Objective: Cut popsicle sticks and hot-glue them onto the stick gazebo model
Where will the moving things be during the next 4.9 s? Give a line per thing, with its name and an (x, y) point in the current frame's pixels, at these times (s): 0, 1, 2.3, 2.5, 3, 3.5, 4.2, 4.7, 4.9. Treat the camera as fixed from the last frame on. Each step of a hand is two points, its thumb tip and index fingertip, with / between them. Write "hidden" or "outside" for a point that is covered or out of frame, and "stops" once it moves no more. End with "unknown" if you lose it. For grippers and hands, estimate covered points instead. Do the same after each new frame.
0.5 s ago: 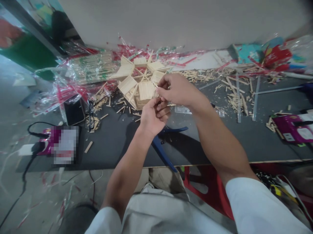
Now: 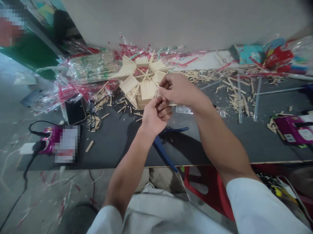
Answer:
blue cutting pliers: (159, 141) (159, 141) (159, 141) (158, 140) (159, 148) stops
thin wooden stick: (159, 94) (159, 94) (157, 123) (156, 122) (155, 125) (157, 126) (157, 127) (157, 129) (157, 129)
left hand: (162, 98)/(160, 103) (163, 97)/(160, 102) (156, 124)/(155, 132) (153, 123)/(153, 130) (152, 127)/(151, 135) (153, 129)/(151, 135) (153, 130)/(153, 136) (154, 131)/(154, 138) (155, 130)/(156, 138)
right hand: (161, 93)/(160, 91) (162, 93)/(162, 92) (163, 161)/(168, 129) (158, 159)/(165, 129) (155, 126)/(156, 127) (159, 127)/(157, 128) (160, 128)/(156, 131) (161, 131)/(157, 134) (162, 131)/(157, 134)

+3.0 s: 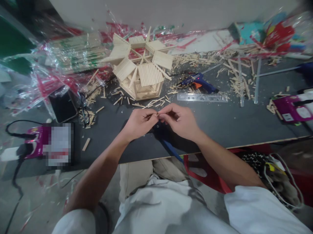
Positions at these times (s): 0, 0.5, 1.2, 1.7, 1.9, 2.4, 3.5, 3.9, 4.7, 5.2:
blue cutting pliers: (163, 139) (163, 139) (163, 139) (163, 139) (163, 139) (165, 134) (173, 121) (169, 120) (166, 121) (166, 121)
left hand: (155, 117)/(153, 126) (156, 119)/(154, 126) (156, 120)/(156, 127) (157, 122)/(157, 129) (158, 120)/(159, 129) (155, 113)/(158, 119) (157, 114)/(156, 120) (155, 115)/(156, 117) (154, 115)/(154, 120) (153, 115)/(154, 119)
right hand: (158, 116)/(159, 117) (163, 117)/(160, 118) (164, 118)/(160, 122) (165, 121)/(161, 124) (166, 121)/(161, 123) (172, 127)/(170, 114) (180, 129)/(172, 133) (176, 132)/(170, 136) (172, 133)/(165, 131) (170, 132)/(170, 139)

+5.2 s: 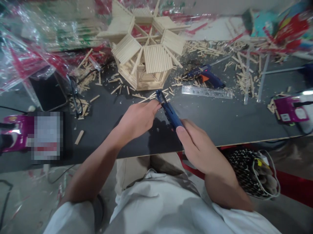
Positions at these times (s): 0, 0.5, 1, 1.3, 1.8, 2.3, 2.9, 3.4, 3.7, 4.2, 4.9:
blue cutting pliers: (171, 115) (171, 114) (171, 114) (171, 116) (178, 153) (169, 154) (175, 139) (169, 122) stops
thin wooden stick: (160, 103) (161, 103) (161, 102) (161, 106) (167, 140) (157, 143) (139, 131) hidden hidden hidden hidden
left hand: (157, 108)/(156, 113) (156, 107)/(156, 112) (154, 107)/(155, 111) (157, 110)/(155, 112) (156, 150)/(161, 148) (149, 152)/(153, 152) (134, 136)/(139, 129) (134, 121)/(135, 121) (145, 120)/(141, 124) (168, 106)/(163, 93) (157, 100)/(153, 95)
right hand: (177, 127)/(175, 135) (177, 126)/(171, 131) (177, 125)/(171, 130) (173, 125)/(174, 138) (181, 158)/(185, 175) (171, 160)/(181, 176) (179, 147)/(184, 148) (180, 107)/(180, 102) (190, 94)/(187, 97) (174, 86)/(177, 98) (199, 83)/(209, 70)

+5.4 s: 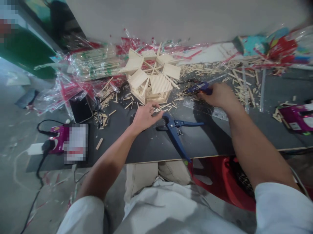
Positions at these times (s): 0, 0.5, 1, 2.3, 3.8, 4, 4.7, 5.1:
blue hot glue gun: (203, 88) (201, 73) (197, 48) (199, 42) (208, 84) stops
short wooden stick piece: hidden hidden hidden hidden hidden (157, 109) (156, 105) (179, 94)
left hand: (162, 112)/(158, 109) (162, 112)/(158, 109) (161, 111)/(158, 109) (162, 112)/(159, 109) (170, 115)/(159, 114) (167, 112)/(157, 115) (164, 108)/(155, 114) (171, 110)/(162, 116)

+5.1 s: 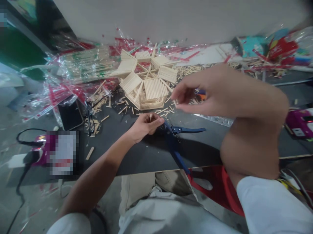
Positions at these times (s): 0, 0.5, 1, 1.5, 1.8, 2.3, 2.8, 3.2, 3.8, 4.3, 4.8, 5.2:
short wooden stick piece: (174, 102) (168, 90) (167, 90) (167, 91) (167, 90) (166, 91) (167, 91) (167, 89) stops
right hand: (179, 105)/(176, 106) (172, 94)/(167, 92) (171, 95)/(168, 95) (171, 94)/(168, 93) (172, 93)/(170, 97) (173, 93)/(172, 99) (172, 92)/(174, 101) (177, 96)/(169, 93) (171, 94)/(167, 91) (167, 88)/(169, 87) (170, 87)/(172, 92) (166, 87)/(169, 90)

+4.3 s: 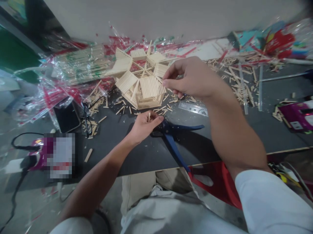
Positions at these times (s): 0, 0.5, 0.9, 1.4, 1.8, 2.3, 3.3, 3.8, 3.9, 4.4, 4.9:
blue hot glue gun: hidden hidden hidden hidden hidden hidden (198, 17) (175, 35) (177, 32) (173, 34) (171, 34)

